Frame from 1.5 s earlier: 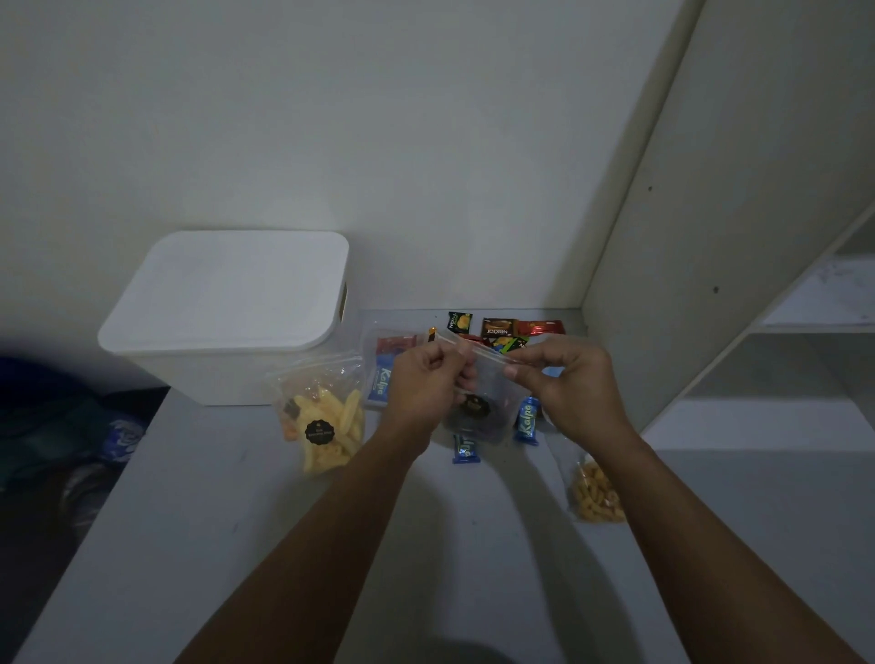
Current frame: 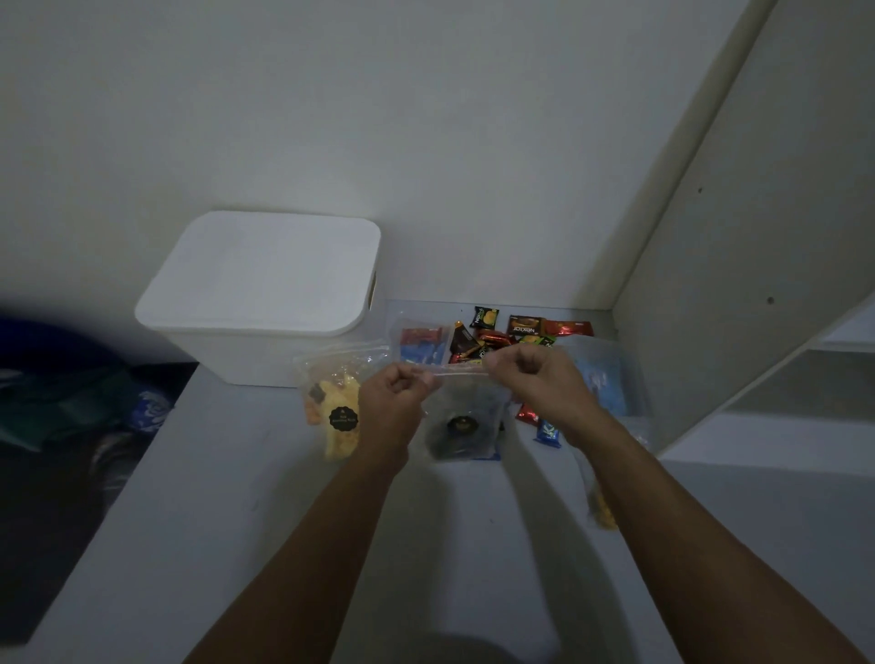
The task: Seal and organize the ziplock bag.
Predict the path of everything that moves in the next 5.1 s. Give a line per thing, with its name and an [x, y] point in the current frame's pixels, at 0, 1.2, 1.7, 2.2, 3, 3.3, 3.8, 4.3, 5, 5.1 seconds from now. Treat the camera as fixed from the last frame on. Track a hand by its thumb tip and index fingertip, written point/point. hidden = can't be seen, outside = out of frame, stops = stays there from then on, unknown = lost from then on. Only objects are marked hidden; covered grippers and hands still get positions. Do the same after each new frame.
ziplock bag of dark snacks: [463, 416] [389, 432] stops
ziplock bag of small golden snacks: [600, 498] [600, 498] [613, 478] [555, 397] [547, 402] [547, 396] [538, 405] [527, 393] stops
left hand: [429, 379]/[429, 379] [558, 423]/[552, 415] [571, 449]/[574, 436] [506, 380]/[512, 373] [504, 346]/[511, 343] [514, 344]/[518, 347] [526, 350]/[528, 352] [525, 346]/[525, 345] [522, 332]/[526, 333] [519, 329]/[522, 336]
right hand: [486, 361]/[483, 368] [631, 420]/[642, 407] [626, 451]/[650, 447] [586, 392]/[567, 377] [577, 363]/[574, 371] [572, 353]/[569, 358] [550, 355]/[555, 357] [546, 353]/[550, 357] [551, 346]/[552, 347] [562, 343]/[562, 344]

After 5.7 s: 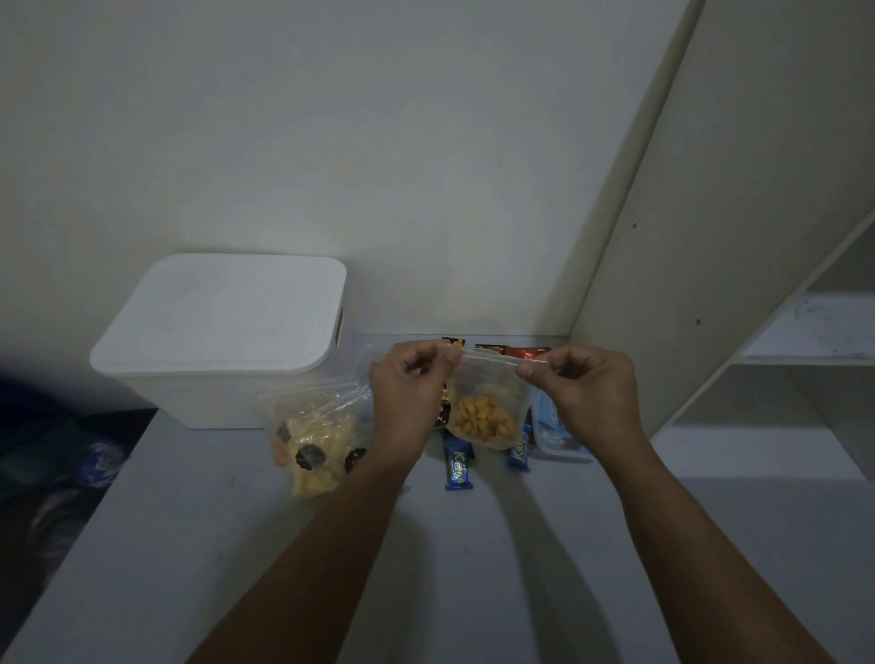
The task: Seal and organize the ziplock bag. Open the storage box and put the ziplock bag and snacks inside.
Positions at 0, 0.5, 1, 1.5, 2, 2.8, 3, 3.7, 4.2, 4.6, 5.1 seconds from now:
ziplock bag of small golden snacks: [487, 404] [479, 406] [462, 425] [411, 463] [394, 497] [399, 508] stops
white storage box lid: [226, 314] [226, 314] [226, 314] [226, 314] [226, 314] [226, 314] [226, 314] [232, 316] [220, 292] [166, 332] [115, 466]
left hand: [455, 346]/[449, 347] [463, 365]/[473, 373] [433, 391]/[446, 397] [383, 451]/[385, 452] [351, 471]/[346, 461] [435, 402]/[426, 387] [371, 369]/[368, 359] [124, 325]/[110, 325] [99, 322]/[101, 324] [28, 308]/[35, 336] outside
right hand: [520, 364]/[528, 365] [514, 374]/[521, 375] [500, 389]/[496, 399] [435, 434]/[436, 431] [405, 437]/[396, 437] [510, 404]/[507, 402] [450, 374]/[448, 371] [320, 315]/[332, 314] [312, 282]/[327, 278] [251, 316]/[265, 309] [207, 449]/[216, 450]

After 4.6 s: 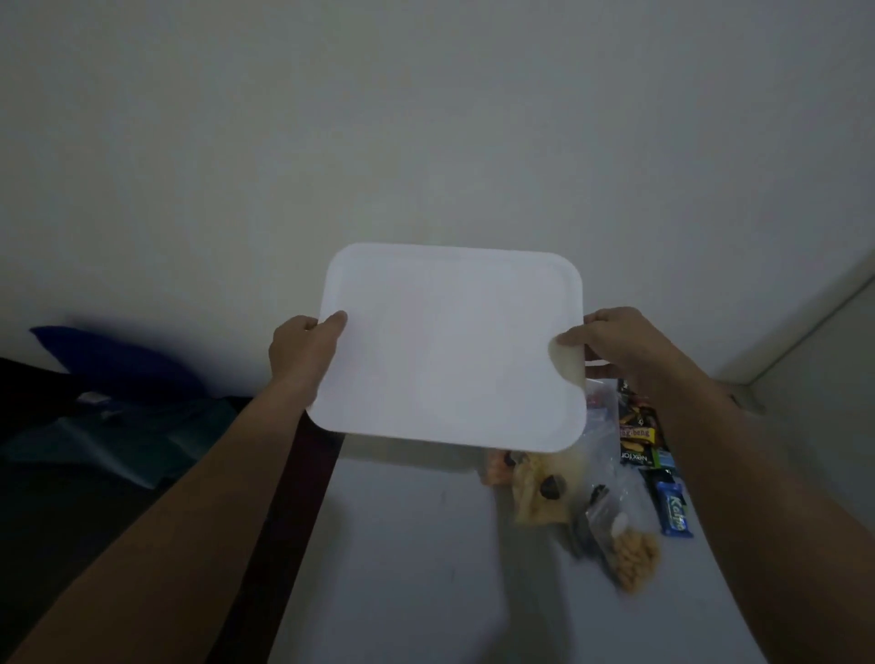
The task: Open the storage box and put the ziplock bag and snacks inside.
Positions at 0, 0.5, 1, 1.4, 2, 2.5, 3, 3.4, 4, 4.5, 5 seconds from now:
ziplock bag of dark snacks: [595, 515] [595, 515] [595, 515] [595, 515] [595, 515] [597, 512] [599, 514] [587, 394] [481, 346] [499, 356] [497, 360]
ziplock bag of small golden snacks: [630, 546] [630, 546] [630, 546] [630, 546] [630, 546] [642, 554] [678, 503] [693, 387] [526, 334] [542, 348] [576, 370]
white storage box lid: [448, 346] [407, 475] [411, 618] [415, 625] [411, 615] stops
left hand: [339, 311]/[331, 337] [288, 446]/[286, 465] [318, 604]/[296, 607] [339, 624]/[310, 614] [478, 496]/[465, 475] [590, 481]/[562, 452] [639, 485]/[623, 491] [608, 326]/[586, 338] [492, 311]/[491, 316] [522, 308]/[513, 336] [504, 375]/[503, 391]
right hand: [563, 346]/[566, 339] [536, 476]/[540, 478] [535, 651]/[545, 635] [529, 646]/[543, 615] [612, 508]/[604, 475] [650, 507]/[641, 493] [720, 476]/[709, 481] [726, 318]/[724, 321] [539, 305]/[531, 307] [548, 309]/[536, 296] [593, 420]/[595, 409]

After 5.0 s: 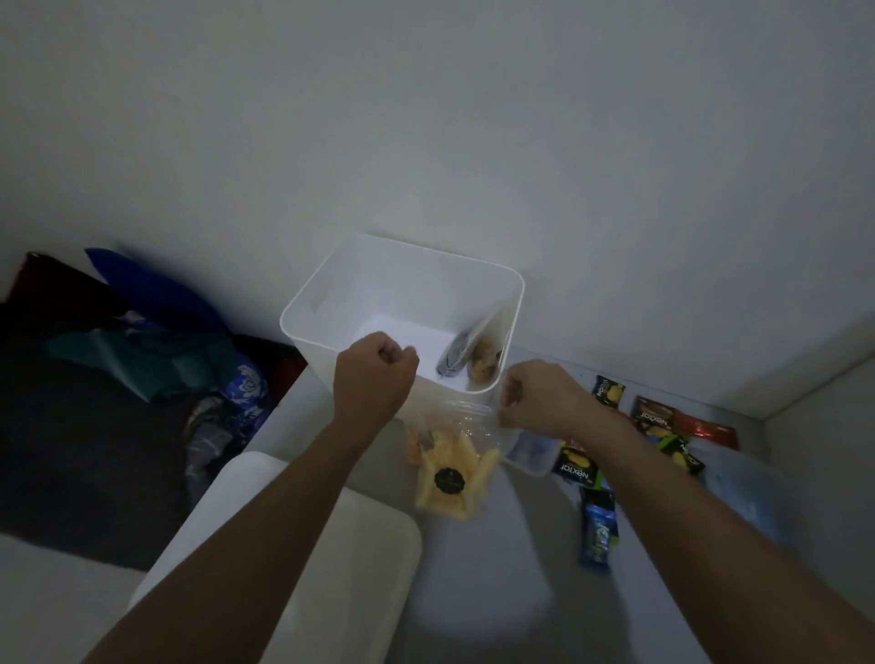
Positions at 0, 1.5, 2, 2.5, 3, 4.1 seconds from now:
ziplock bag of yellow stick snacks: [455, 468] [444, 338] [460, 370] [472, 370] [481, 358] [481, 358]
ziplock bag of orange snacks: [420, 442] [402, 337] [432, 366] [442, 367] hidden hidden
left hand: [407, 353]/[399, 370] [392, 309]/[392, 312] [442, 333]/[434, 346] [452, 342]/[455, 355] [525, 307]/[521, 315] [720, 553]/[722, 526]
right hand: [502, 420]/[505, 408] [473, 317]/[455, 295] [474, 357]/[470, 352] [487, 346]/[480, 327] [611, 374]/[614, 370] [752, 565]/[776, 558]

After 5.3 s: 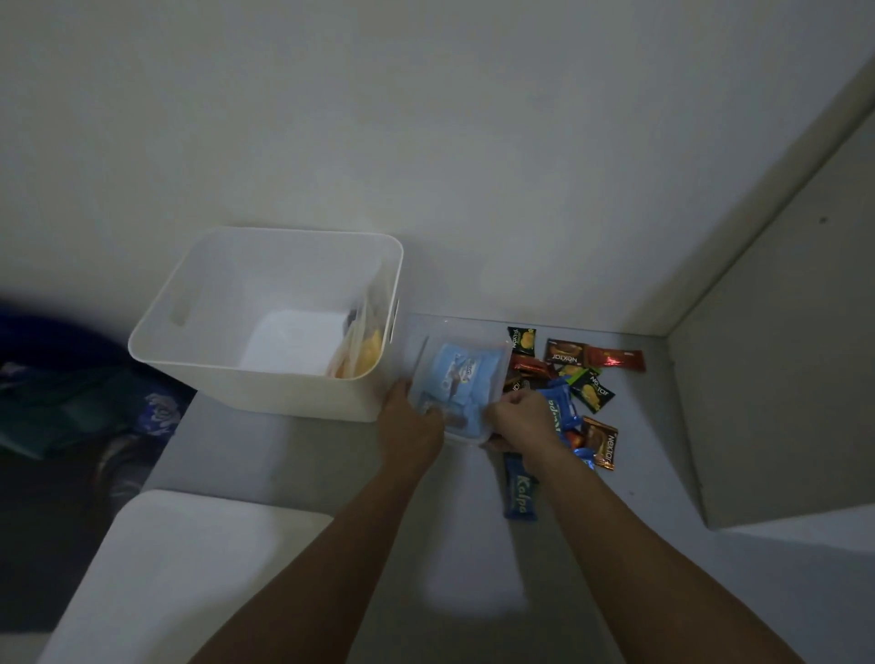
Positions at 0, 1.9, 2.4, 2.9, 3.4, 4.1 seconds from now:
clear tub of light blue packets: [459, 379] [263, 336] [247, 334] stops
clear tub of blue and red packets: [457, 411] hidden hidden [288, 345] stops
handful of blue and black snack packets: [520, 487] [520, 487] [520, 487] [520, 487] [520, 487] [520, 444]
handful of blue and red snack packets: [580, 450] [580, 450] [580, 450] [580, 450] [580, 450] [578, 433]
left hand: [436, 408]/[416, 387] [219, 311]/[221, 309] [202, 298]/[184, 285] [420, 310]/[419, 281] [551, 508]/[524, 412] [514, 463]/[514, 443]
right hand: [484, 415]/[491, 405] [292, 362]/[300, 355] [264, 331]/[288, 328] [481, 308]/[484, 305] [559, 484]/[575, 395] [581, 447]/[579, 419]

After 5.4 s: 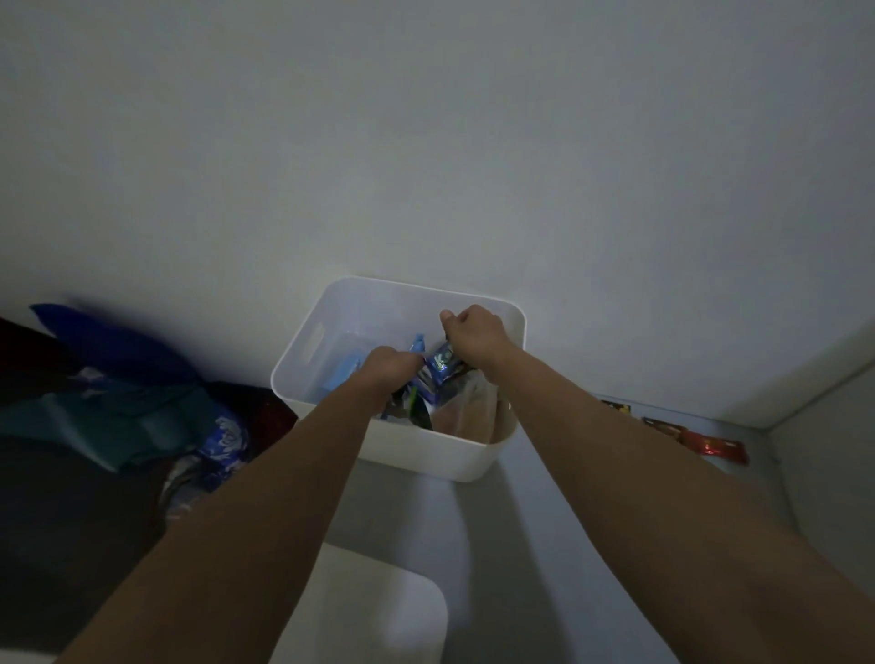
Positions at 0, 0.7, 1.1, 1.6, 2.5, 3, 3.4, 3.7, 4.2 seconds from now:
handful of blue and red snack packets: [440, 368] [434, 403] [434, 403] [434, 403] [434, 403] [434, 403] hidden hidden hidden
handful of brown and black snack packets: [601, 466] [601, 466] [621, 472] [602, 481] [605, 431] [460, 318] [404, 397] stops
handful of blue wafer packets: [666, 491] [666, 491] [671, 490] [659, 496] [679, 448] [522, 332] [440, 393] stops
left hand: [423, 359]/[417, 370] [619, 368]/[612, 379] [648, 522]/[633, 437] [632, 521]/[628, 475] [625, 445]/[627, 429] [469, 333]/[463, 331] [410, 370]/[415, 370] [487, 332]/[471, 322] [660, 444]/[635, 403]
right hand: [445, 307]/[456, 333] [657, 381]/[659, 388] [699, 532]/[695, 459] [678, 520]/[667, 473] [697, 447]/[688, 427] [525, 329]/[521, 308] [450, 349]/[456, 329] [547, 342]/[545, 333] [710, 428]/[713, 415]

